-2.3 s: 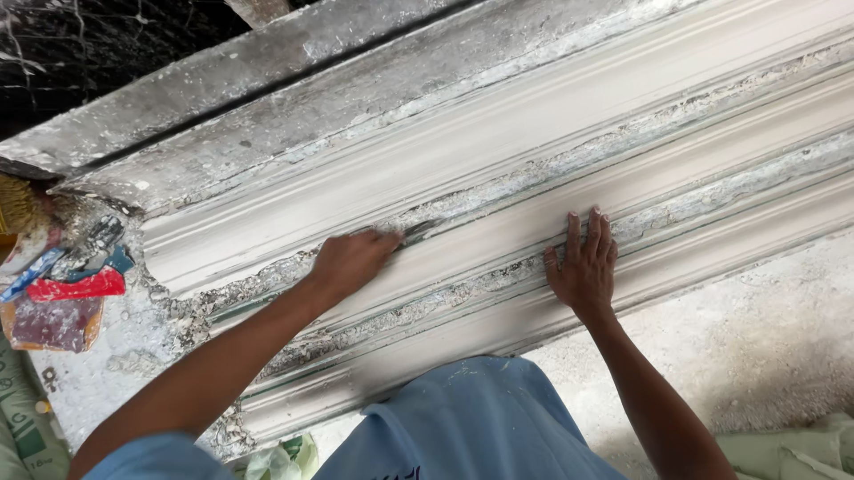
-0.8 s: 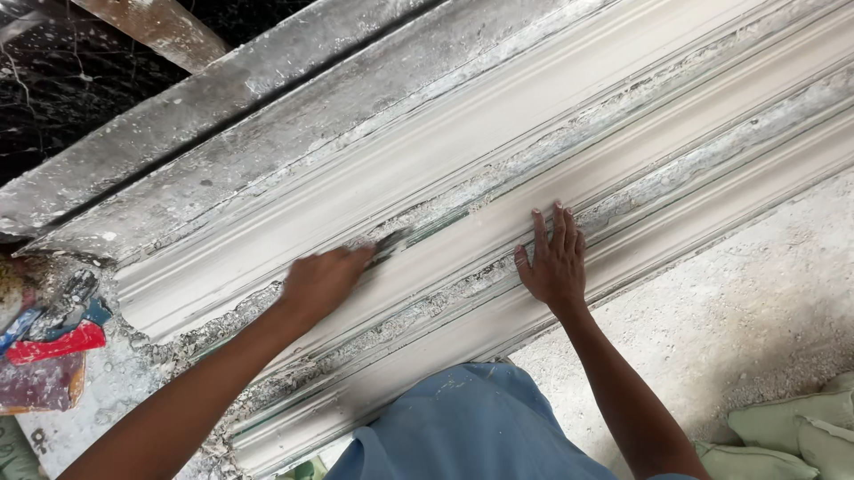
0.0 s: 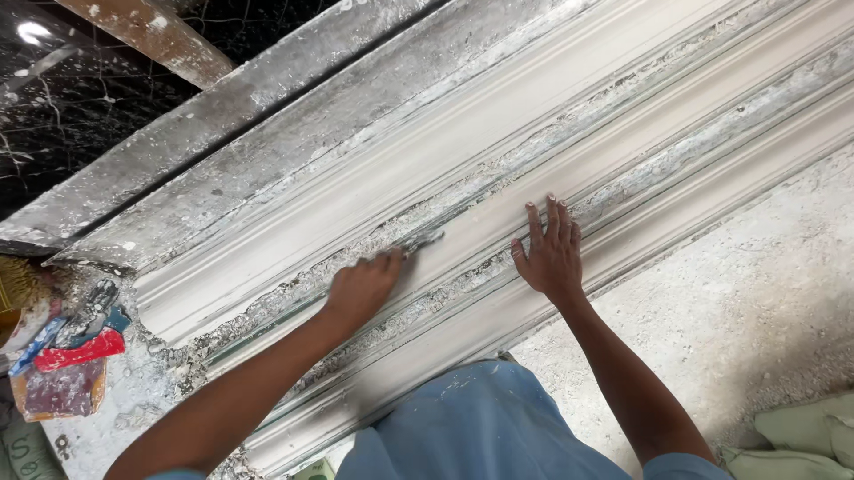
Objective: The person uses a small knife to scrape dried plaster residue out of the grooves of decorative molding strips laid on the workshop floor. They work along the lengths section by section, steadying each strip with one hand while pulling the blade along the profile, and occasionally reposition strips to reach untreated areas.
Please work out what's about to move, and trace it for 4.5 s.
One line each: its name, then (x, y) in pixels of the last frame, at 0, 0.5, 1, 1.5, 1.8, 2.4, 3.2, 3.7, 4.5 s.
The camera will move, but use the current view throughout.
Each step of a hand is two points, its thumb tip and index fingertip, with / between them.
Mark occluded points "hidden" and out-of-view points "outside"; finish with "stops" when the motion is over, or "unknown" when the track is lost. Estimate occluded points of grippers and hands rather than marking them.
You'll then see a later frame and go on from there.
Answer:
putty knife with purple handle: (410, 248) (463, 211) (558, 157) (427, 216) (565, 140) (517, 168) (565, 161) (529, 176) (518, 167)
left hand: (385, 274)/(400, 247) (442, 232)/(446, 225) (544, 172)/(541, 164) (433, 218)/(422, 220) (559, 146)/(547, 148) (505, 190)/(513, 168) (545, 184)/(563, 162) (500, 213)/(520, 181) (507, 187)/(505, 171)
right hand: (515, 240)/(531, 203) (516, 233)/(533, 194) (506, 246)/(525, 207) (654, 156)/(672, 123) (664, 153)/(679, 119) (661, 155)/(677, 120) stops

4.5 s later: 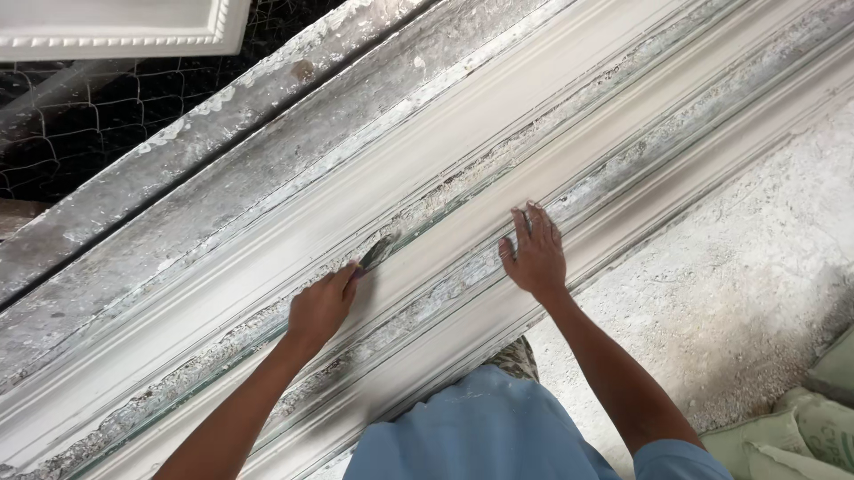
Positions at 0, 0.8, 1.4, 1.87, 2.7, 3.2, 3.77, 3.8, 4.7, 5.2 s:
putty knife with purple handle: (368, 260) (393, 236) (470, 198) (576, 132) (587, 121) (545, 148) (503, 157) (485, 171) (570, 138) (623, 95)
left hand: (357, 282)/(358, 264) (392, 248)/(384, 235) (444, 225)/(465, 199) (549, 158)/(558, 138) (563, 145)/(580, 120) (515, 177)/(537, 150) (505, 169)/(493, 155) (488, 182)/(473, 169) (549, 166)/(565, 135) (621, 116)/(611, 94)
right hand: (504, 239)/(516, 209) (610, 162)/(620, 133) (613, 161)/(619, 128) (608, 165)/(620, 130) (611, 164)/(621, 130) (600, 169)/(613, 135) (699, 103)/(708, 70) (710, 94)/(721, 59) stops

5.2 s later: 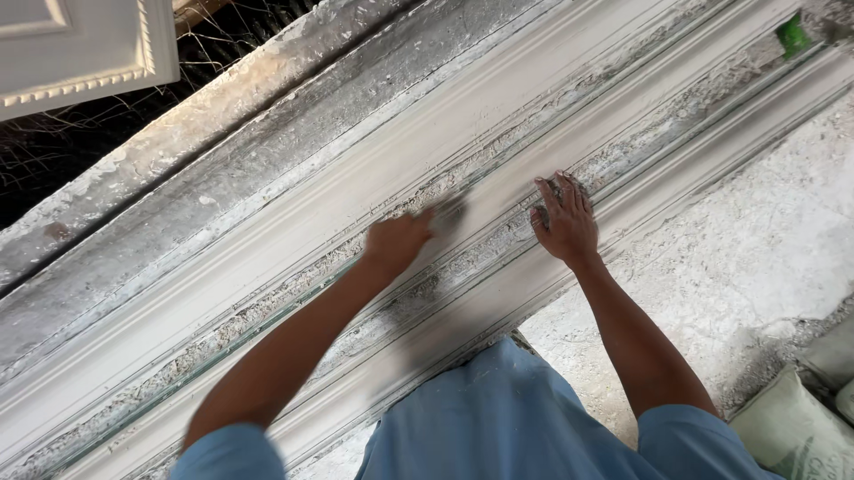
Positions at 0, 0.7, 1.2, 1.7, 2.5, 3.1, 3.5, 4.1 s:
putty knife with purple handle: (438, 213) (445, 190) (511, 142) (440, 192) (505, 175) (523, 164) (550, 146) (527, 157)
left hand: (433, 236)/(430, 210) (438, 202)/(436, 190) (503, 152)/(495, 152) (438, 197)/(432, 186) (483, 205)/(500, 176) (500, 195)/(516, 167) (531, 169)/(541, 146) (506, 187)/(517, 160)
right hand: (533, 210)/(538, 177) (533, 209)/(538, 176) (523, 217)/(533, 185) (636, 144)/(648, 110) (631, 146)/(649, 109) (631, 146)/(648, 108) (630, 147)/(648, 109) (631, 153)/(644, 116)

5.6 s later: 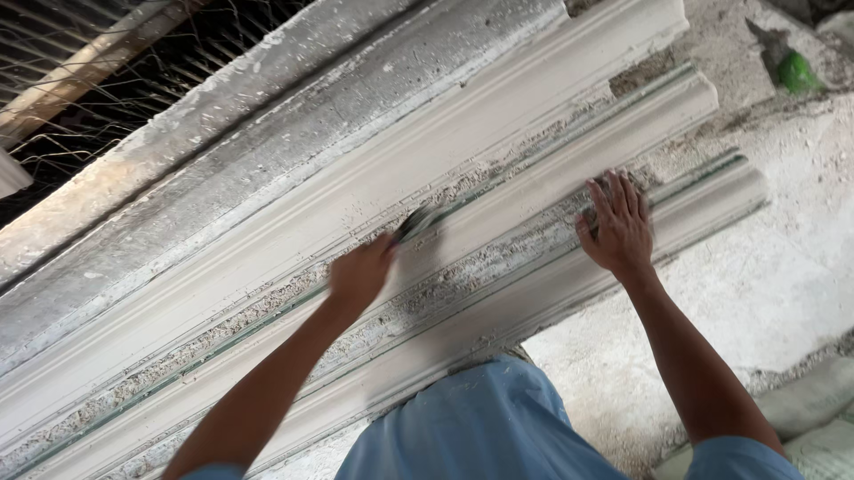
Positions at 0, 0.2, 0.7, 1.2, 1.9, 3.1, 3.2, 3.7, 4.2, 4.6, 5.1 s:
putty knife with purple handle: (402, 232) (522, 156) (452, 221) (477, 206) (495, 173) (511, 162) (507, 163) (513, 158) (546, 146) (499, 168) (497, 175)
left hand: (400, 244)/(392, 235) (515, 173)/(506, 160) (429, 246)/(439, 223) (460, 228)/(467, 208) (480, 188)/(477, 180) (500, 176)/(489, 176) (503, 166)/(495, 168) (509, 177)/(501, 180) (532, 160)/(535, 154) (491, 189)/(493, 172) (473, 198)/(485, 171)
right hand: (579, 216)/(590, 179) (584, 212)/(594, 177) (585, 212)/(590, 179) (584, 209)/(591, 176) (585, 212)/(592, 178) (578, 218)/(586, 185) (577, 217)/(583, 184) (638, 171)/(655, 136) (631, 180)/(653, 141) (630, 180)/(653, 142) (630, 177)/(652, 135)

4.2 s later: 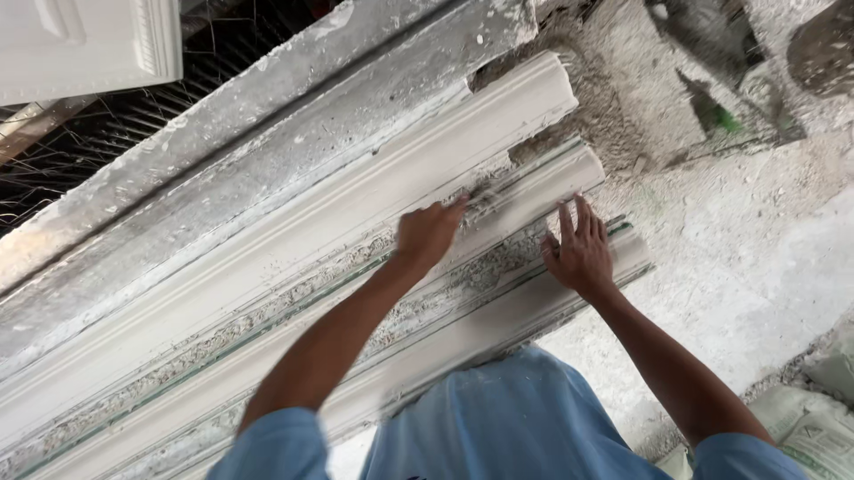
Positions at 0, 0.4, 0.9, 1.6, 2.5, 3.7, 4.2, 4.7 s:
putty knife with purple handle: (466, 203) (420, 224) (418, 231) (478, 209) hidden (399, 318) outside outside
left hand: (452, 216)/(457, 210) (412, 244)/(416, 227) (395, 252)/(406, 227) (460, 227)/(466, 212) (577, 154)/(576, 158) (382, 339)/(394, 326) outside outside
right hand: (545, 236)/(563, 200) (544, 236)/(564, 201) (545, 232)/(563, 194) (543, 238)/(559, 203) (550, 232)/(562, 198) (538, 233)/(538, 215) outside outside

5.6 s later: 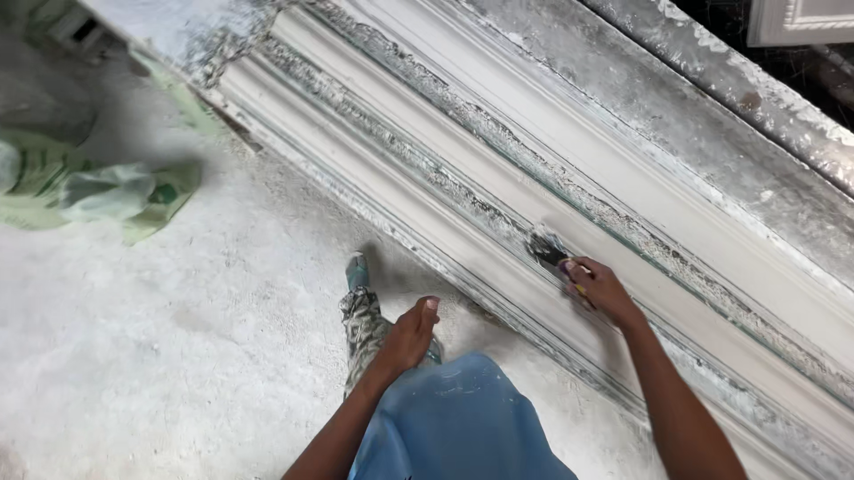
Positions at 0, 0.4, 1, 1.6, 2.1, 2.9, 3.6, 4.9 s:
putty knife with purple handle: (560, 261) (399, 151) (371, 135) (346, 137) (364, 133) (351, 132) (340, 108) (342, 93)
left hand: (431, 301)/(437, 299) (385, 224)/(393, 228) (339, 166)/(355, 178) (359, 150)/(363, 156) (386, 145)/(363, 130) (369, 129)/(345, 124) (341, 87)/(322, 87) (320, 90)/(329, 102)
right hand: (569, 264)/(559, 265) (397, 149)/(403, 159) (367, 131)/(380, 140) (390, 197)/(396, 175) (431, 183)/(454, 146) (420, 176)/(438, 141) (420, 178)/(438, 143) (479, 241)/(504, 229)

